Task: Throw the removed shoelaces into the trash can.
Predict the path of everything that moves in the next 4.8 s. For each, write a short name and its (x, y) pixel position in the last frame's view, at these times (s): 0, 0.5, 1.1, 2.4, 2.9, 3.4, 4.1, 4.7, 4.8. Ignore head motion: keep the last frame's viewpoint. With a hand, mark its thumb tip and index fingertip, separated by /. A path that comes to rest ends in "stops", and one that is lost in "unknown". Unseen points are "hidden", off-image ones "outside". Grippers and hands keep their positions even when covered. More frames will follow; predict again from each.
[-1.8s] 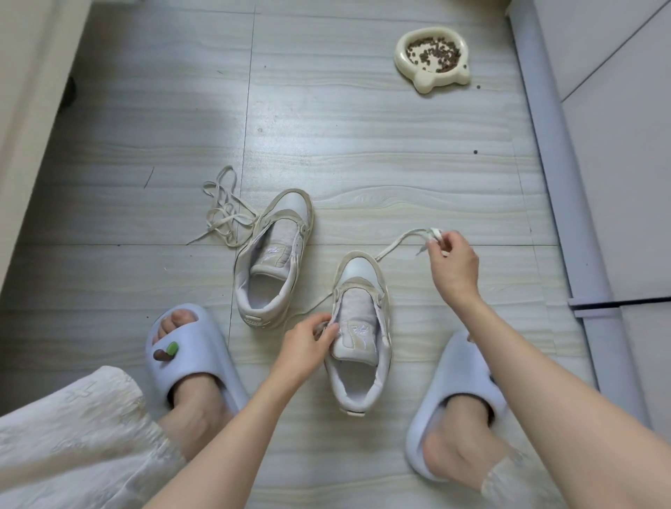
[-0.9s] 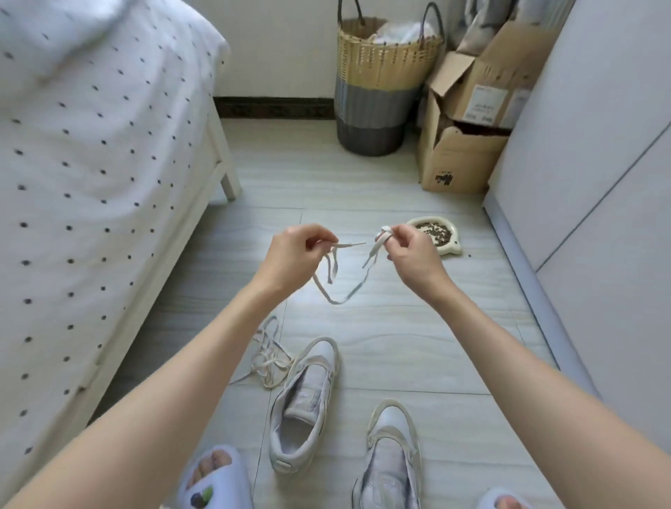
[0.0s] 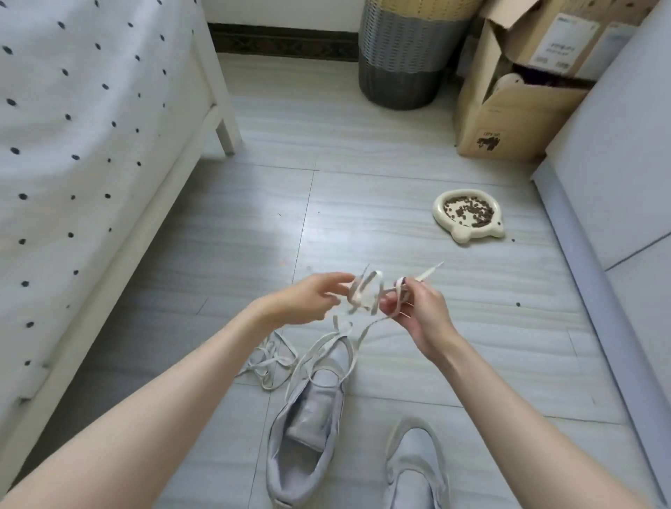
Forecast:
old off-white shoelace: (370, 298) (349, 339) (358, 358) hidden hidden hidden hidden hidden hidden
old off-white shoelace: (269, 359) (274, 334) (257, 390) hidden hidden hidden hidden hidden hidden
left hand: (335, 296)/(357, 281) (288, 382)/(287, 325) (256, 387)/(260, 385) unknown
right hand: (401, 286)/(393, 290) (359, 384)/(349, 323) (370, 363)/(367, 374) unknown

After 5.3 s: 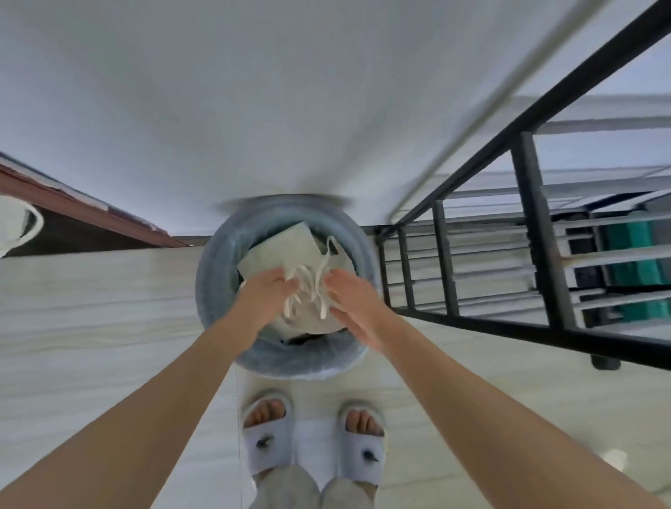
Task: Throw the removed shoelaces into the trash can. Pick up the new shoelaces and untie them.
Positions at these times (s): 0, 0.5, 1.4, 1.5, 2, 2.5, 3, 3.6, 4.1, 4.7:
left hand: (296, 277)/(299, 279) (450, 474)/(421, 372) unknown
right hand: (316, 279)/(312, 281) outside/(660, 464) unknown

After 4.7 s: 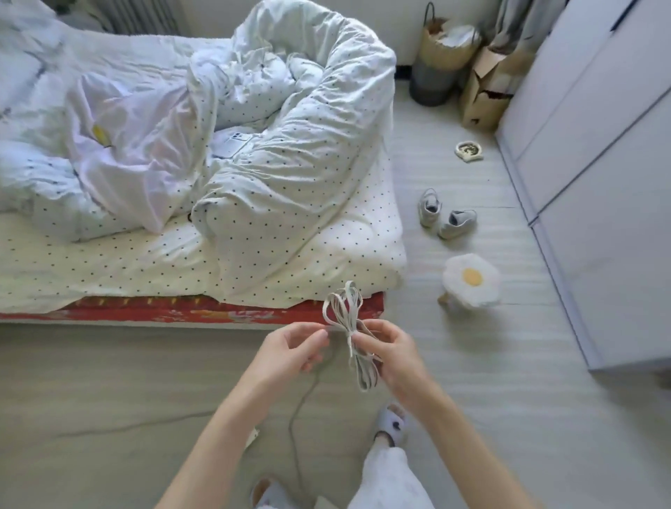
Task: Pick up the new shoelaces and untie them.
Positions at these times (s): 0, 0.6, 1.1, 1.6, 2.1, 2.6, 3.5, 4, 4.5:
new light grey shoelace: (351, 334) (542, 216) (586, 98) (630, 48) (563, 24) (498, 50) (471, 132) (490, 140) (491, 134)
new light grey shoelace: (351, 334) (542, 216) (586, 98) (630, 48) (563, 24) (498, 50) (471, 132) (490, 140) (491, 134)
left hand: (323, 333)/(330, 329) (535, 218)/(534, 225) (565, 108)/(580, 102) (612, 62)/(608, 64) (555, 33)/(561, 25) (494, 56)/(495, 52) (467, 131)/(468, 133) (485, 138)/(485, 142) (487, 129)/(486, 129)
right hand: (350, 339)/(352, 330) (533, 231)/(537, 219) (574, 109)/(573, 108) (632, 48)/(614, 54) (558, 35)/(556, 33) (494, 58)/(497, 53) (468, 132)/(470, 133) (486, 139)/(487, 140) (489, 132)/(490, 133)

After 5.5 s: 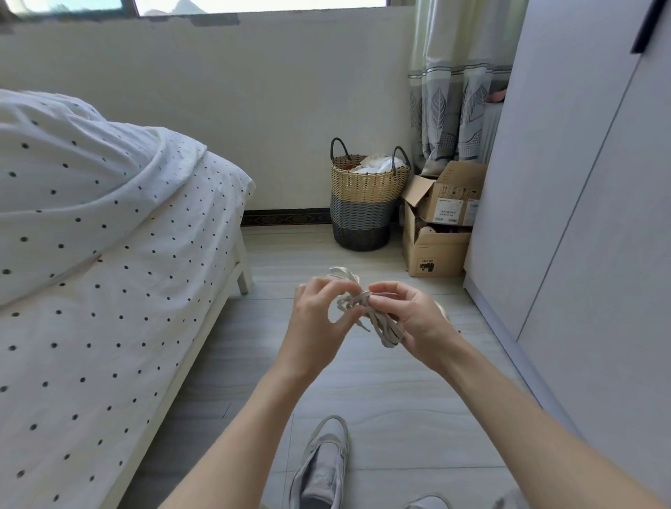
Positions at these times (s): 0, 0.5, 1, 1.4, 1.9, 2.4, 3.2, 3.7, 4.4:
new light grey shoelace: (366, 304) (358, 332) (381, 323) (366, 319) (367, 334) (373, 329) (360, 332) (311, 332) (303, 326)
new light grey shoelace: (366, 304) (358, 332) (381, 323) (367, 319) (368, 334) (373, 329) (400, 335) (377, 356) (363, 345)
left hand: (362, 305)/(362, 288) (343, 304)/(342, 306) (325, 314)/(327, 319) (369, 315)/(354, 315) (368, 324)/(360, 329) (376, 326)/(368, 299) (346, 330)/(344, 330) (286, 304)/(290, 316) (278, 301)/(287, 310)
right hand: (367, 298)/(365, 292) (373, 330)/(359, 330) (380, 314)/(386, 316) (365, 311)/(359, 307) (365, 334)/(358, 317) (372, 310)/(364, 306) (446, 324)/(428, 317) (452, 324)/(437, 321) (403, 374)/(417, 387)

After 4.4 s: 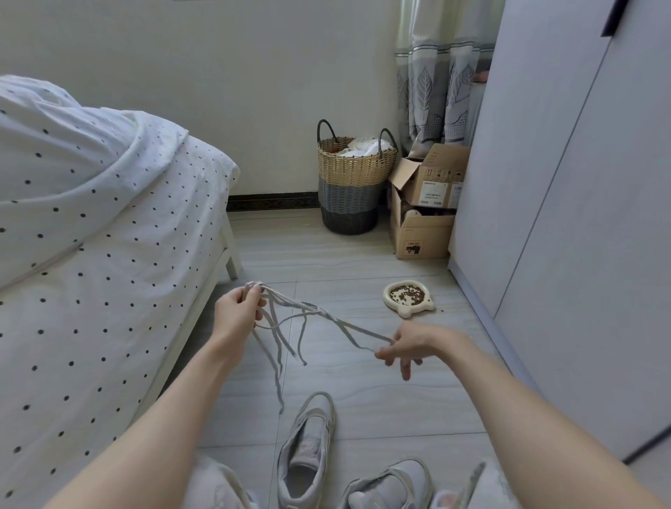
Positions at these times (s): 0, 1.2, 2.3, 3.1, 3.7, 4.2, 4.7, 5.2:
new light grey shoelace: (283, 309) (337, 286) (330, 298) (319, 327) (339, 267) (362, 281) (378, 311) (357, 271)
new light grey shoelace: (342, 325) (392, 343) (372, 391) stops
left hand: (258, 285)/(267, 294) (333, 237)/(340, 243) (250, 264)/(266, 268) (328, 267)/(328, 290) (269, 233)/(268, 255) (269, 278)/(274, 276) (355, 297)/(349, 276) (338, 285)/(342, 294)
right hand: (378, 351)/(392, 362) (390, 289)/(394, 279) (409, 266)/(401, 263) (339, 297)/(335, 284) (405, 291)/(394, 290) (376, 281)/(372, 288) (350, 271)/(347, 283) (357, 269)/(348, 278)

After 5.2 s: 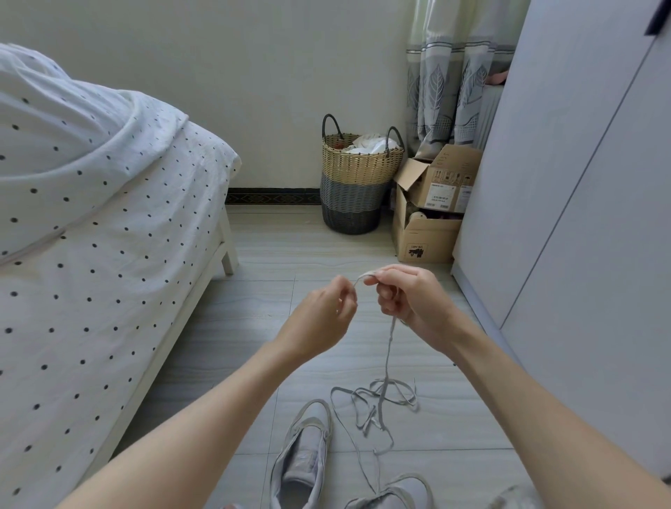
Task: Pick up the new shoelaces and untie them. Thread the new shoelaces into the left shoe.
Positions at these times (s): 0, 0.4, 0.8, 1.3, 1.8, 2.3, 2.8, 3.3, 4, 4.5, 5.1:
new light grey shoelace: (372, 276) (369, 277) (367, 283) (358, 287) (346, 332) (317, 397) (308, 413) (309, 414) (302, 424) (328, 444) (289, 424)
white and beige left sneaker: (301, 460) (301, 460) (301, 460) (301, 460) (301, 460) (301, 460) (299, 460) (298, 461) (298, 477) stops
left hand: (350, 291)/(354, 301) (319, 304)/(320, 318) (261, 314)/(265, 328) (230, 327)/(231, 338) (298, 308)/(299, 320) (285, 411)/(290, 407) (290, 429)/(293, 424) (294, 423)/(295, 427) (289, 460)/(279, 456) (282, 460)/(279, 454) (268, 419)/(271, 412)
right hand: (374, 274)/(363, 284) (407, 250)/(397, 262) (447, 255)/(439, 260) (451, 261)/(443, 262) (384, 304)/(374, 304) (331, 407)/(329, 404) (302, 430)/(301, 432) (301, 430)/(303, 428) (299, 441)/(302, 441) (361, 436)/(364, 440) (298, 461)/(300, 454)

